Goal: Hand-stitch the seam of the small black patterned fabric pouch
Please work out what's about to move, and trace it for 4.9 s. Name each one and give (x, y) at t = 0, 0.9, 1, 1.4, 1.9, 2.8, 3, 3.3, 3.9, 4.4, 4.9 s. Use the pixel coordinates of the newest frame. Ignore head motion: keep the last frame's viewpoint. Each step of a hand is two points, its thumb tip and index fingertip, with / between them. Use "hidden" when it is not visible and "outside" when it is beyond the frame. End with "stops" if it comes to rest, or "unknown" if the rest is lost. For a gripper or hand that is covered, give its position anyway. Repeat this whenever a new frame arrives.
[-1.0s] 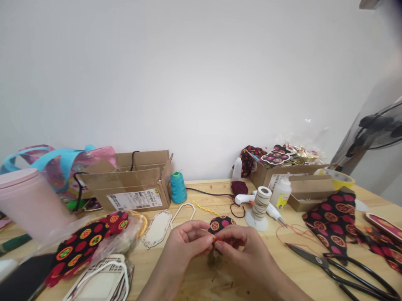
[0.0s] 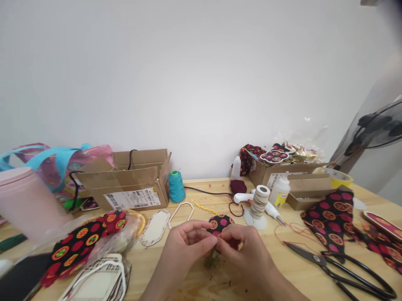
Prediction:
small red bead with thread: (217, 236) (214, 236) (213, 238) (213, 234) (213, 233) (216, 232) (217, 234) (213, 232) (205, 231) (213, 235) (212, 237)
left hand: (216, 238)/(213, 227) (216, 238)/(211, 228) (214, 237)/(209, 228) (213, 233)/(210, 223) (213, 230)/(207, 222) (213, 238)/(215, 231) (213, 236)/(214, 227) (208, 231)/(207, 224) (205, 222)/(199, 215) (211, 225)/(206, 221) (211, 228)/(207, 223)
right hand: (218, 238)/(215, 250) (216, 238)/(215, 250) (216, 236)/(214, 251) (215, 234)/(215, 248) (220, 233)/(215, 236) (222, 232)/(220, 242) (224, 232)/(223, 243) (228, 234)/(227, 242) (223, 233)/(218, 226) (223, 229)/(217, 235) (220, 233)/(212, 229)

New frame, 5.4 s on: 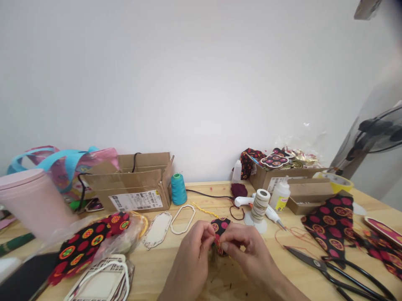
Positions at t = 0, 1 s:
small red bead with thread: (217, 240) (217, 229)
right hand: (221, 241)/(217, 254) (222, 231)/(214, 234)

